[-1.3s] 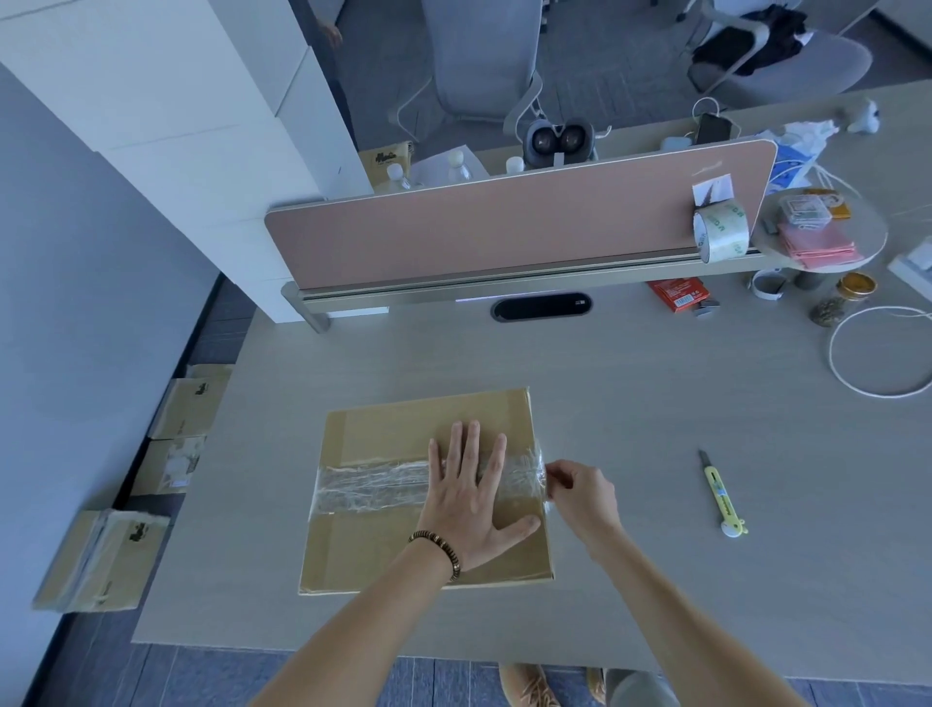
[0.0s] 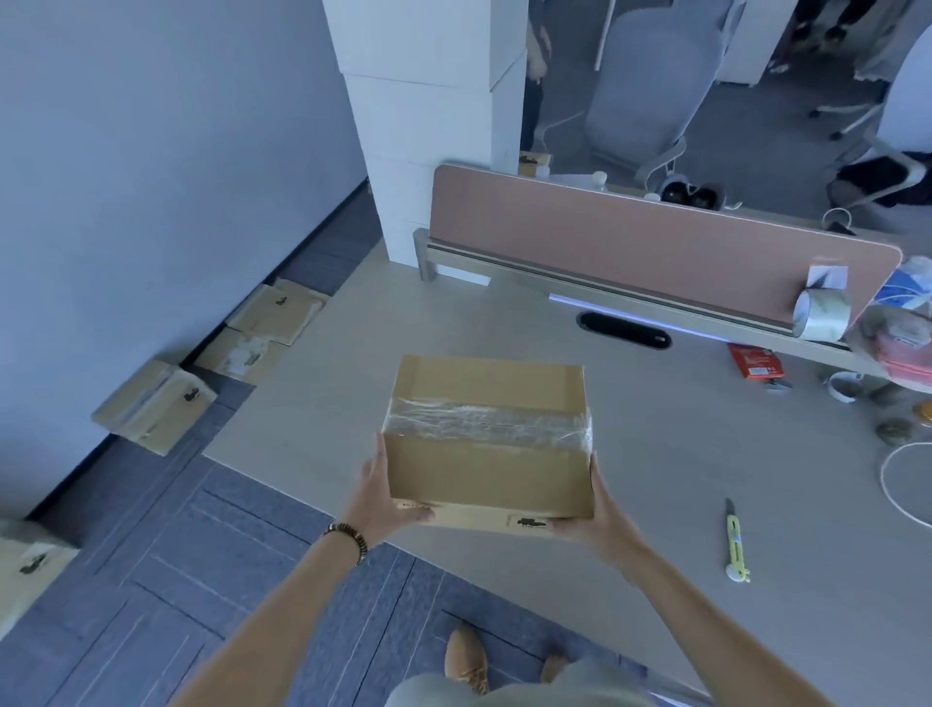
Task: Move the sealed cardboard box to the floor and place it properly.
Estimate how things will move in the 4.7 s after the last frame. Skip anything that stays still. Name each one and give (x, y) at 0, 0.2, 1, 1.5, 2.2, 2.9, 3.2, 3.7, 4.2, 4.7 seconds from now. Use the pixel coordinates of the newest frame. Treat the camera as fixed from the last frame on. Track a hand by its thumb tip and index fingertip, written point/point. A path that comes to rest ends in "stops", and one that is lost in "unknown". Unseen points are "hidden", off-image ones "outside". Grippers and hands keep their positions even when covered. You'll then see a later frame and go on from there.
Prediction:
taped cardboard box: (489, 437) (487, 448) (440, 471) (323, 461) (20, 507) outside outside outside outside outside
left hand: (436, 516)/(378, 434) (431, 539)/(367, 469) (430, 588)/(345, 546) (313, 579)/(242, 533) (1, 632)/outside outside outside outside outside outside
right hand: (544, 528)/(587, 443) (554, 531)/(581, 446) (534, 523)/(518, 453) (413, 500)/(405, 435) (136, 513)/(136, 467) outside outside outside outside outside

